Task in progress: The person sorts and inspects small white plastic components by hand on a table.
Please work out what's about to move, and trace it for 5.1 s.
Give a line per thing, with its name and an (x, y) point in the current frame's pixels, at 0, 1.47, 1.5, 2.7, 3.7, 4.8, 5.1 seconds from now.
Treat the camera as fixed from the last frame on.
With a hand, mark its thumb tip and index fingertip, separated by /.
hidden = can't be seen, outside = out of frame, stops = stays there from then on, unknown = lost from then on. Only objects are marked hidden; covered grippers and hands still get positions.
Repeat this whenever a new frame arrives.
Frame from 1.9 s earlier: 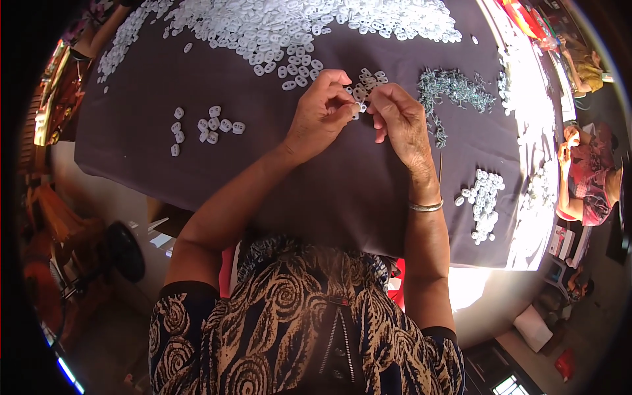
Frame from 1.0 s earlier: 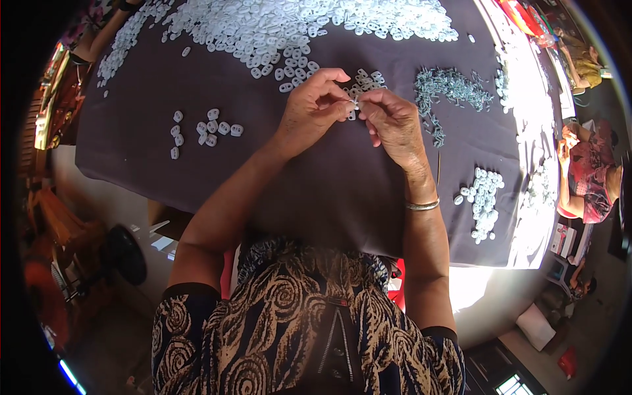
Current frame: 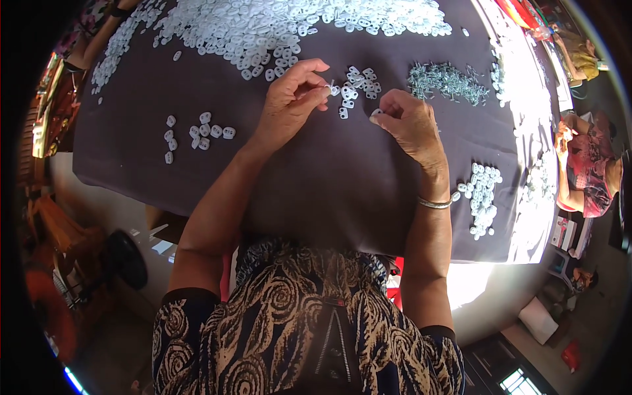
small white plastic insert: (333, 90) (340, 94) (337, 93) (345, 99) (347, 103) (352, 111) (352, 113)
white oval two-hole plastic shell: (376, 116) hidden hidden (375, 92) (364, 122) (357, 100) (355, 102)
left hand: (327, 89)/(330, 68) (336, 95)/(335, 74) (337, 95)/(336, 74) (344, 100)/(344, 78) (344, 104)/(343, 81) (347, 114)/(348, 85) (347, 115)/(348, 85)
right hand: (378, 117)/(385, 112) (412, 117)/(415, 113) (406, 114)/(408, 110) (383, 88)/(382, 84) (372, 121)/(369, 115) (366, 99)/(362, 96) (363, 102)/(360, 98)

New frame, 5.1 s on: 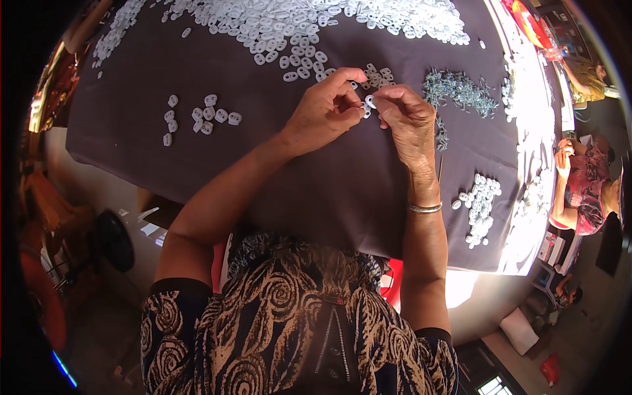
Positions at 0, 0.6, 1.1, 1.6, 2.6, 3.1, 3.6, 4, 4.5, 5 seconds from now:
white oval two-hole plastic shell: (370, 101) (366, 104) (368, 104) (364, 109) (283, 108) (246, 110) hidden hidden hidden hidden
left hand: (360, 112)/(365, 82) (360, 110)/(365, 79) (360, 107)/(364, 85) (363, 105)/(363, 85) (343, 122)/(363, 101) (245, 109)/(246, 101) (304, 99)/(312, 92) (356, 110)/(363, 100) (355, 110)/(359, 100) (360, 107)/(366, 103)
right hand: (378, 101)/(375, 97) (371, 106)/(371, 98) (365, 115)/(371, 98) (357, 118)/(364, 96) (328, 133)/(353, 132) (400, 90)/(405, 92) (397, 100)/(398, 91) (375, 118)/(380, 115) (370, 113)/(374, 102) (374, 117)/(376, 100)

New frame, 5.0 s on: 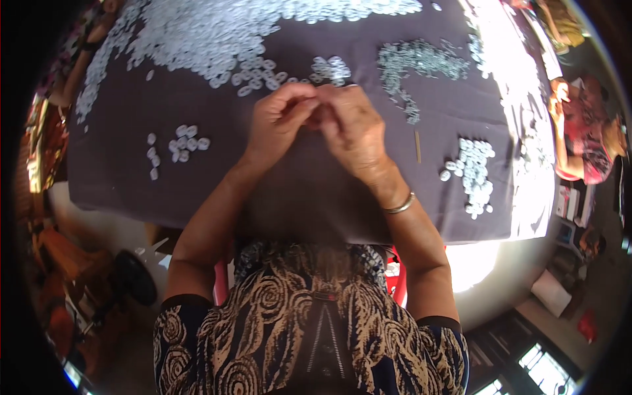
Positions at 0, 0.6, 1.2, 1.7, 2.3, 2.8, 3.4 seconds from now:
left hand: (313, 102)/(318, 97) (316, 107)/(321, 91) (320, 110)/(325, 98) (315, 108)/(319, 102) (314, 104)/(317, 100) (307, 95)/(305, 81) (314, 99)/(305, 75)
right hand: (328, 108)/(322, 91) (326, 108)/(328, 102) (329, 104)/(329, 100) (330, 107)/(331, 106) (403, 106)/(405, 103) (336, 81)/(335, 85) (317, 85)/(313, 85)

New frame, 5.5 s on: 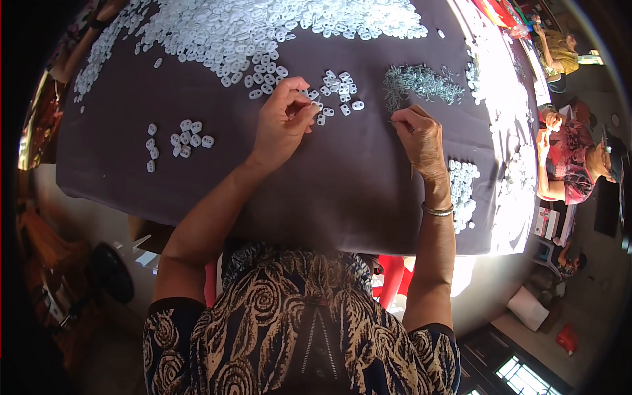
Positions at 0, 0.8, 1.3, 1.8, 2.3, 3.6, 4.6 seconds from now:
small white plastic insert: (317, 107) (303, 93) (317, 100) (322, 108) (322, 110) (325, 112) hidden
white oval two-hole plastic shell: (357, 105) (357, 105) (357, 99) (336, 93) (326, 96) (325, 110) hidden
left hand: (317, 108)/(309, 89) (304, 93)/(292, 75) (316, 103)/(308, 82) (321, 109)/(313, 85) (319, 112)/(315, 85) (320, 107)/(321, 94) (309, 116)/(326, 94)
right hand: (399, 120)/(397, 116) (372, 107)/(371, 99) (364, 104)/(359, 97) (342, 92)/(339, 86) (333, 93)/(328, 90) (319, 119)/(323, 103) (301, 131)/(321, 124)

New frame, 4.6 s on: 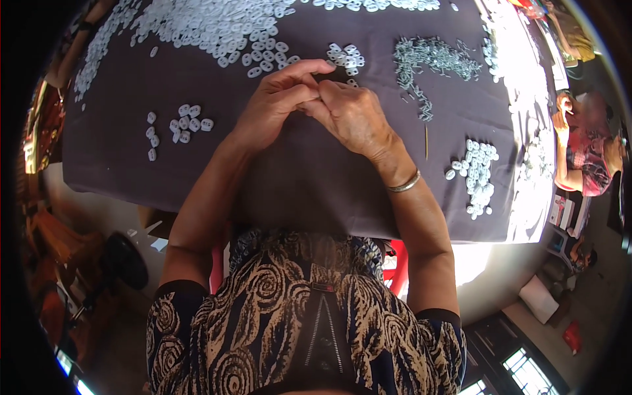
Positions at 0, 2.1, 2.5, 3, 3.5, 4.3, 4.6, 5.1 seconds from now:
small white plastic insert: hidden hidden (339, 101) (340, 99) (326, 100) (334, 107) (332, 104) (330, 96)
left hand: (314, 92)/(331, 69) (297, 82)/(305, 70) (297, 84)/(303, 72) (300, 82)/(308, 71) (324, 106)/(329, 82) (329, 107)/(335, 82) (330, 103)/(333, 77) (327, 97)/(326, 68)
right hand: (306, 108)/(328, 100) (319, 97)/(314, 87) (395, 84)/(397, 78) (347, 103)/(350, 92) (332, 97)/(331, 92) (414, 100)/(417, 94) (403, 100)/(406, 97) (344, 76)/(340, 74)

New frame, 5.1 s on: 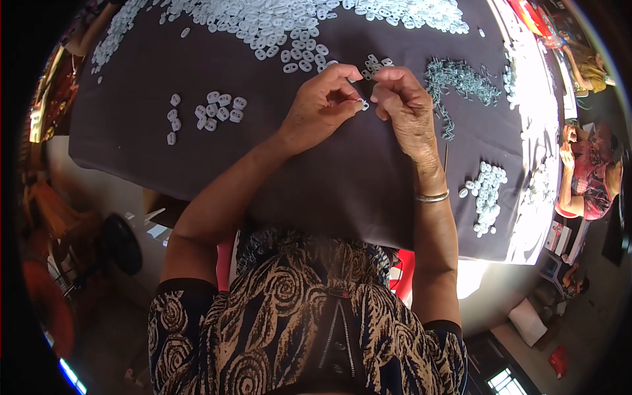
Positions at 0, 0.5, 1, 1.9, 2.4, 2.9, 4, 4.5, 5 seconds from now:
small white plastic insert: (363, 105) (364, 106) (362, 106) (333, 67) (341, 80) (360, 103) (360, 104) (359, 101) (358, 98)
white oval two-hole plastic shell: (343, 101) (343, 101) (343, 101) (343, 101) (347, 108) (370, 92) (367, 91) (367, 91) (360, 93)
left hand: (359, 105)/(362, 77) (360, 108)/(361, 78) (359, 106)/(354, 87) (331, 69)/(321, 47) (339, 79)/(334, 55) (357, 103)/(356, 78) (357, 103)/(355, 80) unknown
right hand: (380, 87)/(376, 85) (370, 96)/(368, 96) (366, 96)/(368, 97) (365, 95)/(365, 89) (349, 109)/(352, 102) (378, 87)/(374, 84) (372, 88)/(371, 86) (372, 88)/(372, 85) (359, 98)/(362, 91)

